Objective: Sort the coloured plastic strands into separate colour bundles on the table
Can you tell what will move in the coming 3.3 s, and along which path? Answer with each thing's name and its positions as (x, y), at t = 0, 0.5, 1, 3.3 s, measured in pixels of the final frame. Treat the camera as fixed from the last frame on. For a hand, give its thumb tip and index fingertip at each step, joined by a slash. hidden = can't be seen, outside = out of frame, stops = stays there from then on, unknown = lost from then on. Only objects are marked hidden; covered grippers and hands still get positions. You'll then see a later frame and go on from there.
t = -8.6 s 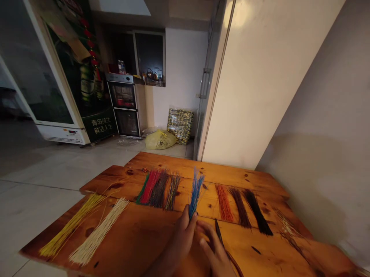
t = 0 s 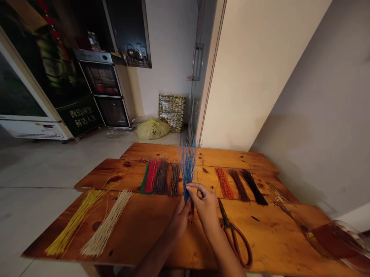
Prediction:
bundle of blue plastic strands: (187, 185) (190, 187) (193, 188) (194, 194)
right hand: (189, 188)/(187, 187) (191, 187)/(191, 190) (198, 185)/(199, 188) (200, 188)/(201, 191)

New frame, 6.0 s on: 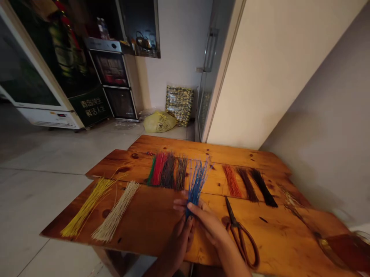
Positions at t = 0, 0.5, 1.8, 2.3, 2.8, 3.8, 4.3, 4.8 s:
bundle of blue plastic strands: (193, 200) (210, 195) (217, 206) (222, 216) (221, 213) (213, 222) (220, 216) (225, 211)
right hand: (190, 205)/(183, 196) (204, 192)/(199, 200) (209, 205)/(205, 213) (215, 218)/(211, 224) (211, 213)/(206, 220) (202, 236)/(199, 232) unknown

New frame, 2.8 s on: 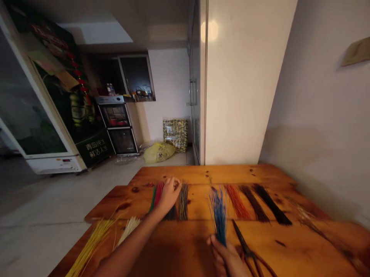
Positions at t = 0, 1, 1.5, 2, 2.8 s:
bundle of blue plastic strands: (221, 233) (210, 241) (218, 235) (224, 230) (215, 233)
left hand: (179, 184)/(180, 186) (215, 271)/(215, 259) (170, 206)/(173, 207) (164, 186)/(162, 181) (175, 209)/(180, 209)
right hand: (210, 235)/(208, 246) (201, 259)/(198, 257) unknown

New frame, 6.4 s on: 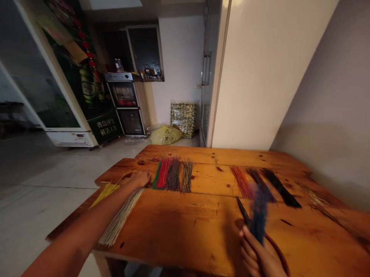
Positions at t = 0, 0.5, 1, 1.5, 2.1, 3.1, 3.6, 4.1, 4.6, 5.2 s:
bundle of blue plastic strands: (258, 227) (232, 217) (203, 213) (192, 214) (195, 223) (192, 228) (200, 231) (194, 228) (178, 236) (162, 236)
left hand: (151, 177)/(148, 176) (185, 181)/(187, 181) (210, 200)/(212, 221) (196, 211)/(196, 228) (201, 227)/(200, 248) (196, 233)/(196, 250) (199, 248)/(199, 237) (185, 232)/(192, 229) (164, 230)/(176, 230) (167, 224)/(170, 230)
right hand: (240, 227)/(236, 240) (219, 214)/(230, 233) (192, 217)/(201, 228) (215, 208)/(210, 205) (204, 211)/(202, 208) (212, 206)/(213, 211) (237, 213)/(232, 207) (228, 230)/(225, 219) (261, 245)/(244, 229) (206, 261)/(200, 266)

